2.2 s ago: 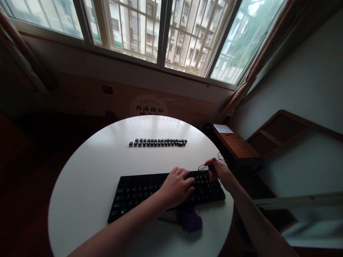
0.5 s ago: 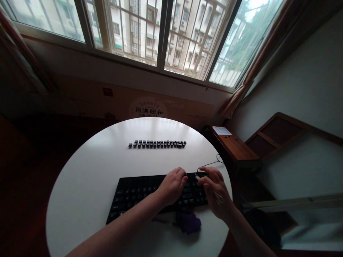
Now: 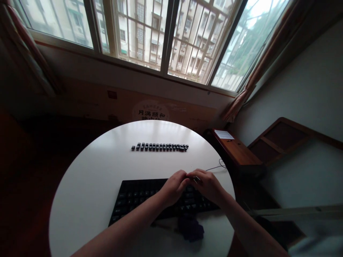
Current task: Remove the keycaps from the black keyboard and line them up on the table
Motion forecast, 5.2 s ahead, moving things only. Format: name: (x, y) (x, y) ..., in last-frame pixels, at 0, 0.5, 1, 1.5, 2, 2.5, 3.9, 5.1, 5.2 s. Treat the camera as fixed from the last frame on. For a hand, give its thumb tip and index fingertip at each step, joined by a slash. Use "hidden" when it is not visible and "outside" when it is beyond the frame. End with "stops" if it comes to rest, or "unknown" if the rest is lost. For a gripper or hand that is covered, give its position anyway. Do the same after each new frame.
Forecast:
wire keycap puller: (197, 180) (203, 178) (209, 176) (214, 174) (211, 177) (213, 181) hidden (212, 145) (219, 156)
black keycap: (188, 178) (188, 150) stops
black keycap: hidden hidden hidden hidden hidden hidden (189, 156) (191, 149) (191, 149)
left hand: (189, 179)/(189, 182) (186, 176)/(190, 176) (186, 176)/(188, 171) (193, 192)/(196, 191) (190, 192)/(197, 190) (191, 191)/(196, 188) (187, 175)/(191, 178) (190, 179)/(191, 184) (191, 182)/(191, 186)
right hand: (190, 181)/(186, 178) (190, 150)/(189, 149) (190, 150)/(189, 147) (215, 166)/(211, 173) (210, 167)/(210, 176) (213, 173)/(212, 182) (190, 160)/(190, 158) (214, 137)/(204, 142) (222, 146)/(210, 154)

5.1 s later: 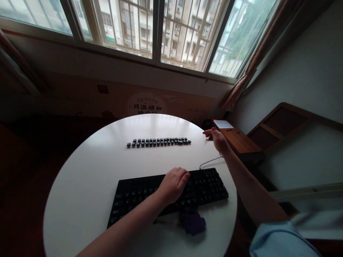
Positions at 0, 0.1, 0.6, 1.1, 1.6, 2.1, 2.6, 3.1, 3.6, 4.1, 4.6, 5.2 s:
wire keycap puller: (211, 137) (218, 148) (216, 170) (212, 173) (222, 178) (206, 185) (193, 172) (203, 163) (213, 155) (221, 147) (219, 172) (216, 171)
black keycap: hidden hidden hidden hidden (210, 178) (189, 177) (188, 177) (195, 141) stops
left hand: (189, 174)/(190, 179) (191, 177)/(190, 180) (191, 182)/(191, 184) (190, 183)/(190, 185) (193, 181)/(191, 181) (189, 178)/(187, 183) (187, 175)/(191, 176) (187, 172)/(189, 180) (187, 172)/(188, 181) (192, 179)/(188, 187) stops
right hand: (213, 129)/(203, 134) (222, 137)/(209, 147) (216, 160)/(214, 169) (209, 168)/(209, 176) (222, 168)/(218, 177) (206, 181)/(200, 184) (192, 176)/(185, 172) (195, 143)/(195, 142) (193, 143)/(193, 142) (225, 139)/(212, 146) (219, 162)/(217, 171) (212, 166)/(216, 174)

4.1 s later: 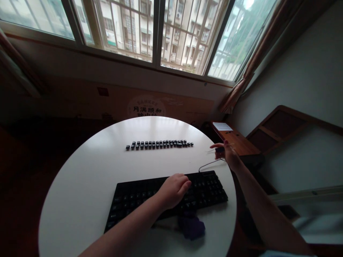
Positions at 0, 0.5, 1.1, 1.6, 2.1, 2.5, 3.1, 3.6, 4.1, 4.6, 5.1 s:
wire keycap puller: (220, 150) (218, 175) (215, 174) (229, 173) (208, 198) hidden hidden hidden hidden (226, 166) (224, 172)
black keycap: hidden hidden hidden (215, 175) (189, 187) (191, 180) (200, 147) (194, 144) stops
left hand: (191, 182)/(187, 190) (191, 183)/(187, 191) (191, 183)/(187, 192) (191, 183)/(187, 191) (191, 185)/(189, 189) (192, 185)/(188, 188) (189, 178)/(190, 183) (189, 179)/(189, 186) (189, 181)/(189, 189) stops
right hand: (224, 141)/(210, 148) (218, 165)/(216, 174) (211, 169)/(215, 177) (227, 167)/(225, 174) (202, 195)/(199, 201) (199, 188)/(189, 179) (200, 149)/(198, 147) (194, 145)/(193, 144) (195, 146)/(194, 143) (227, 156)/(218, 163) (223, 160)/(223, 170)

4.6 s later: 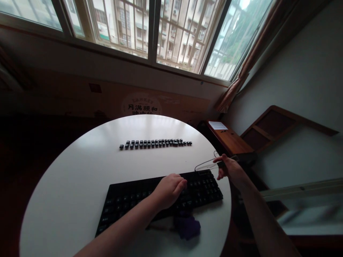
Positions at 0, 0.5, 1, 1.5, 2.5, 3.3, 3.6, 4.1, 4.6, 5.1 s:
wire keycap puller: (221, 165) (219, 171) (216, 174) (223, 173) hidden hidden hidden hidden (230, 168) (223, 168)
black keycap: hidden hidden hidden (214, 180) (186, 178) (196, 142) stops
left hand: (186, 181)/(185, 191) (187, 180)/(185, 191) (186, 181)/(185, 191) (187, 181)/(184, 191) (186, 180)/(184, 185) (183, 175)/(185, 181) (183, 176)/(186, 181) (183, 176)/(185, 185) (187, 181)/(185, 189) (187, 181)/(185, 190)
right hand: (223, 155)/(214, 162) (219, 159)/(219, 169) (212, 166)/(214, 175) (225, 163)/(223, 172) (194, 184)/(185, 179) (195, 143)/(196, 142) (192, 142)/(192, 141) (194, 144)/(193, 139) (230, 164)/(222, 165) (219, 166)/(214, 170)

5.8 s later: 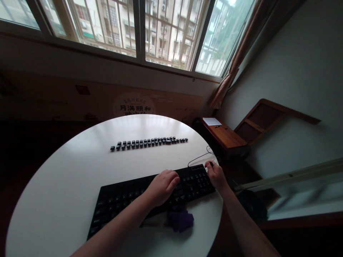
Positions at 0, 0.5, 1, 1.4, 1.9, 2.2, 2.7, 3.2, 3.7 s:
wire keycap puller: (211, 165) (216, 163) (213, 162) (211, 165) (216, 167) (218, 170) (210, 180) (201, 174) (185, 170)
black keycap: hidden hidden hidden hidden (206, 174) (206, 172) (188, 171) (174, 173) (175, 173)
left hand: (179, 179)/(179, 183) (180, 187)/(186, 183) (181, 186)/(186, 183) (180, 187)/(185, 183) (180, 187)/(186, 184) (181, 186)/(185, 184) (183, 183)/(184, 173) (176, 175)/(175, 183) (174, 174)/(175, 181)
right hand: (207, 164)/(206, 169) (213, 160)/(211, 165) (207, 161)/(208, 166) (207, 163)/(207, 168) (211, 164)/(209, 169) (214, 166)/(210, 170) (203, 175)/(198, 180) (199, 177)/(191, 175) (180, 172)/(177, 169)

